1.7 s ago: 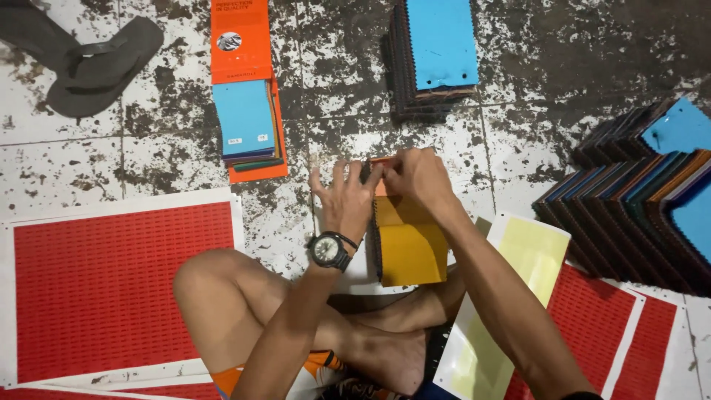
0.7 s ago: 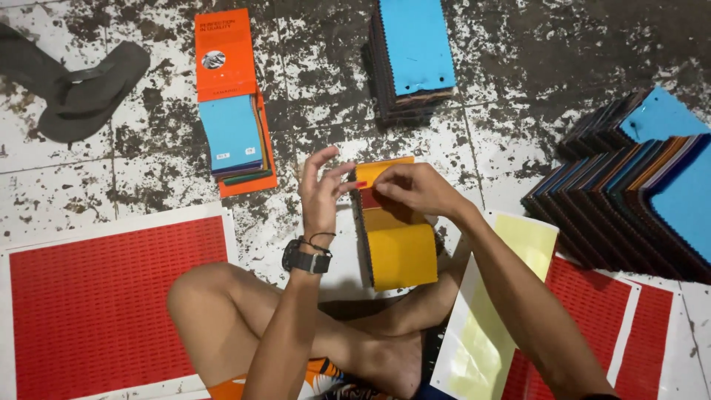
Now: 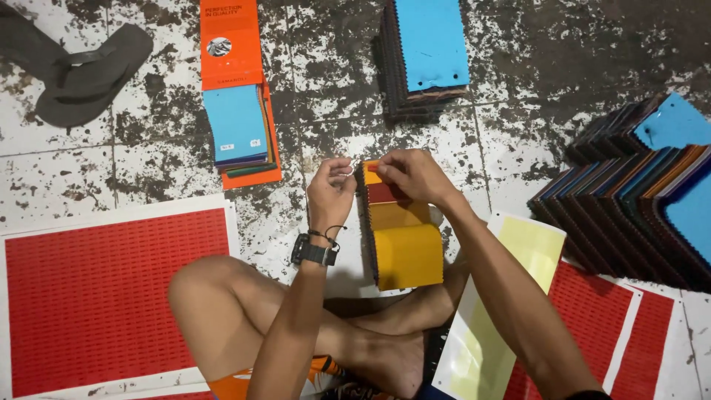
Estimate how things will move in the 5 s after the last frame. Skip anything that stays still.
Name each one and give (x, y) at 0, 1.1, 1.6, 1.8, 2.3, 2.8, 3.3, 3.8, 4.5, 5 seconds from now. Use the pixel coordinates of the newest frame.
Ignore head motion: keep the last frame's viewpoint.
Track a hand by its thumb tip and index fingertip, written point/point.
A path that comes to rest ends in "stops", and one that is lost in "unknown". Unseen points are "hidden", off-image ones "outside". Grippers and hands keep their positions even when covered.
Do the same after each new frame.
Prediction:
red sticker sheet with yellow backing: (535, 317) (535, 317) (535, 317) (535, 317) (535, 317) (535, 317) (535, 317) (522, 323) (514, 312) (516, 312)
left hand: (351, 180)/(349, 163) (362, 171)/(350, 154) (354, 177)/(368, 170) (351, 179)/(370, 172) (349, 181)/(368, 172) (356, 182)/(368, 176) (392, 235)/(364, 212) (452, 289)/(446, 268) (489, 368)/(533, 322) (486, 361)/(531, 321)
right hand: (380, 169)/(377, 172) (395, 174)/(391, 163) (398, 201)/(397, 194) (399, 215)/(382, 178) (396, 185)/(392, 177) (421, 280)/(412, 276) (428, 222)/(434, 201) (531, 300)/(528, 273) (507, 354)/(524, 350) (509, 353)/(519, 352)

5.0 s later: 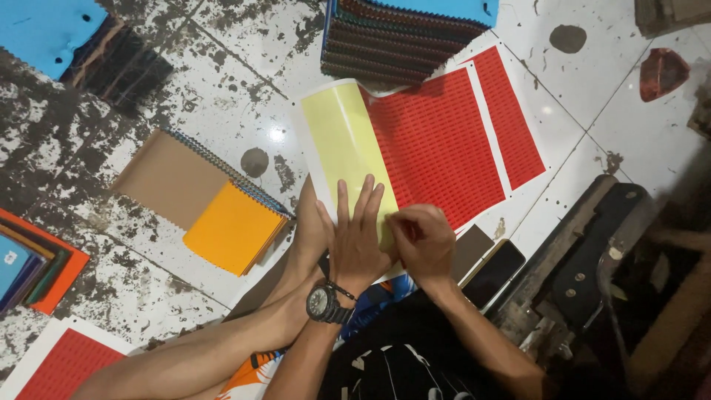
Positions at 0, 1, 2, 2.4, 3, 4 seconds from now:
left hand: (382, 240)/(381, 184) (397, 237)/(393, 230) (392, 234)/(375, 197) (409, 245)/(405, 206) (392, 238)/(377, 206) (405, 247)/(395, 208)
right hand: (389, 220)/(393, 215) (406, 232)/(400, 213) (411, 227)/(409, 222) (417, 245)/(411, 238) (391, 234)/(402, 223) (413, 251)/(407, 234)

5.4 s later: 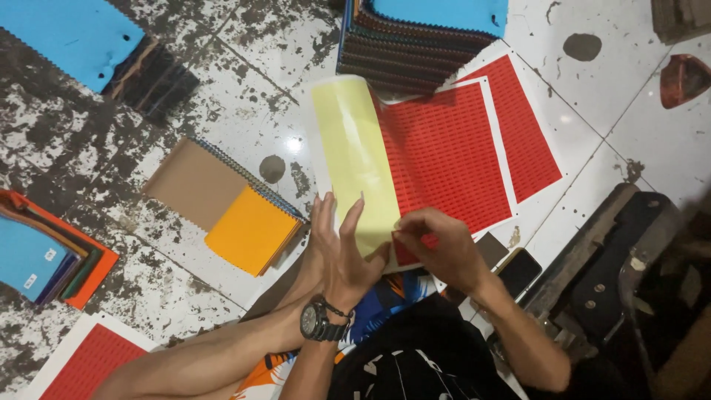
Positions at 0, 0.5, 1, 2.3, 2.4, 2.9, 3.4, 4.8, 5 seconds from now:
multicolored fabric swatch book: (227, 207) (227, 207) (227, 207) (242, 205) (244, 204) (248, 199) (247, 202) (249, 200) (252, 198)
small red sticker: hidden (344, 213) (168, 248) hidden hidden hidden hidden hidden hidden
small red sticker: hidden (304, 190) (97, 229) hidden hidden hidden hidden hidden hidden
left hand: (386, 238)/(362, 200) (362, 240)/(323, 207) (117, 278)/(167, 243) (180, 201)/(145, 194) (175, 201)/(151, 197) (178, 204)/(167, 189) (165, 212)/(130, 192) (171, 185)/(149, 177) (175, 184)/(149, 177)
right hand: (399, 235)/(396, 225) (376, 241)/(373, 227) (210, 225)/(198, 217) (166, 181)/(170, 180) (171, 182)/(175, 179) (194, 175)/(199, 165) (175, 175)/(176, 170) (183, 179)/(193, 178) (192, 172)/(190, 156)

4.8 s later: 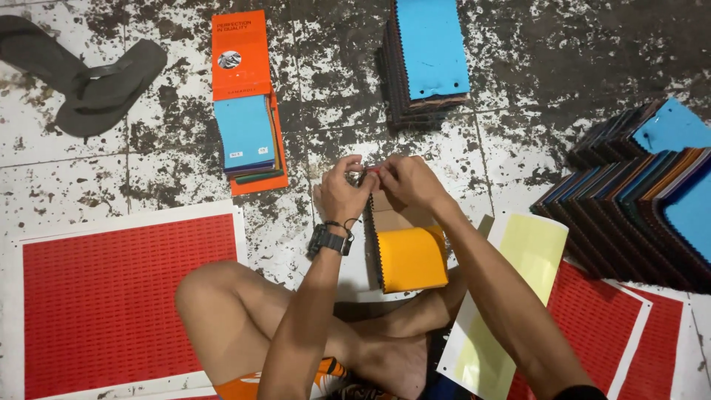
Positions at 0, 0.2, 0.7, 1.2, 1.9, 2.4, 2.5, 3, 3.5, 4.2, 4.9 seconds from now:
small red sticker: hidden hidden (347, 168) (372, 179) hidden hidden hidden hidden hidden hidden hidden
left hand: (370, 175)/(362, 159) (371, 176)/(359, 158) (338, 172)/(325, 151) (344, 173)/(348, 150) (352, 189)/(365, 174) (358, 185)/(373, 178) (359, 185)/(374, 178) (340, 179)/(332, 152) (355, 181)/(352, 153) (355, 188)/(370, 178) (354, 187)/(367, 166)
right hand: (381, 178)/(383, 181) (387, 178)/(394, 167) (386, 178)/(388, 180) (382, 189)/(381, 186) (384, 180)/(385, 181) (389, 174)/(392, 167) (392, 172)/(392, 161) (394, 201)/(392, 197) (390, 181)/(388, 185) (382, 181)/(383, 180) (395, 170)/(397, 168)

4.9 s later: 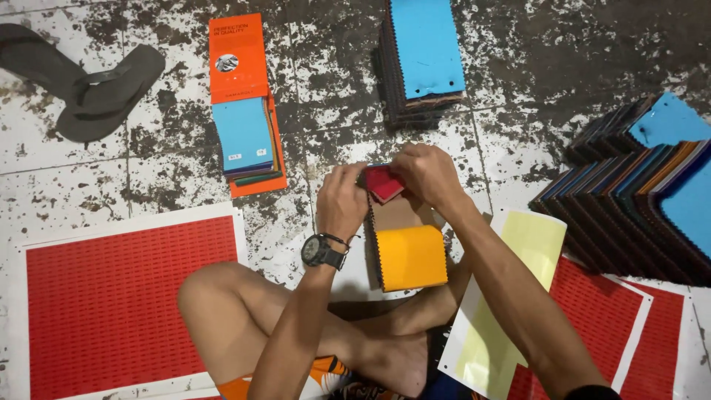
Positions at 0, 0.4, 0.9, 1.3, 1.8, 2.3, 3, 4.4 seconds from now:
left hand: (354, 187)/(365, 166) (357, 191)/(371, 180) (359, 206)/(368, 180) (370, 177)/(369, 182) (369, 187)/(376, 179) (377, 200)/(374, 173) (390, 229)/(360, 216) (491, 377)/(543, 341)
right hand: (393, 169)/(396, 167) (403, 207)/(394, 181) (400, 188)/(377, 161) (388, 169)/(383, 168) (411, 217)/(404, 218) (418, 293)/(421, 289) (430, 233)/(452, 194) (517, 365)/(525, 369)

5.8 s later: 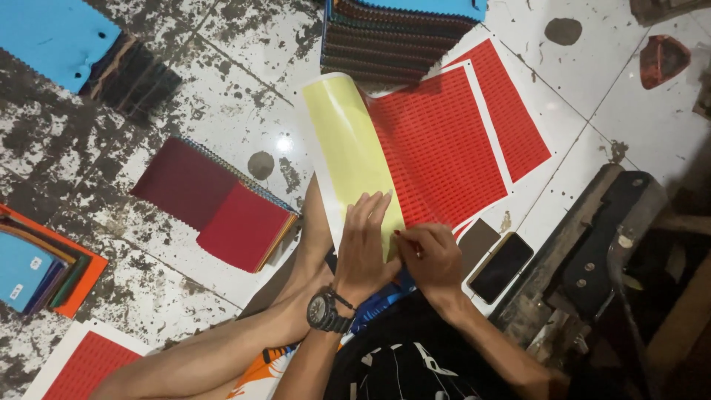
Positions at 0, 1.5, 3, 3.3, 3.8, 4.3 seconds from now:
left hand: (394, 241)/(390, 196) (395, 238)/(367, 202) (394, 245)/(391, 199) (395, 247)/(392, 199) (396, 249)/(396, 201) (406, 245)/(403, 202)
right hand: (399, 236)/(401, 231) (408, 214)/(403, 214) (401, 242)/(402, 237) (393, 241)/(405, 234) (402, 247)/(411, 241) (417, 250)/(406, 240)

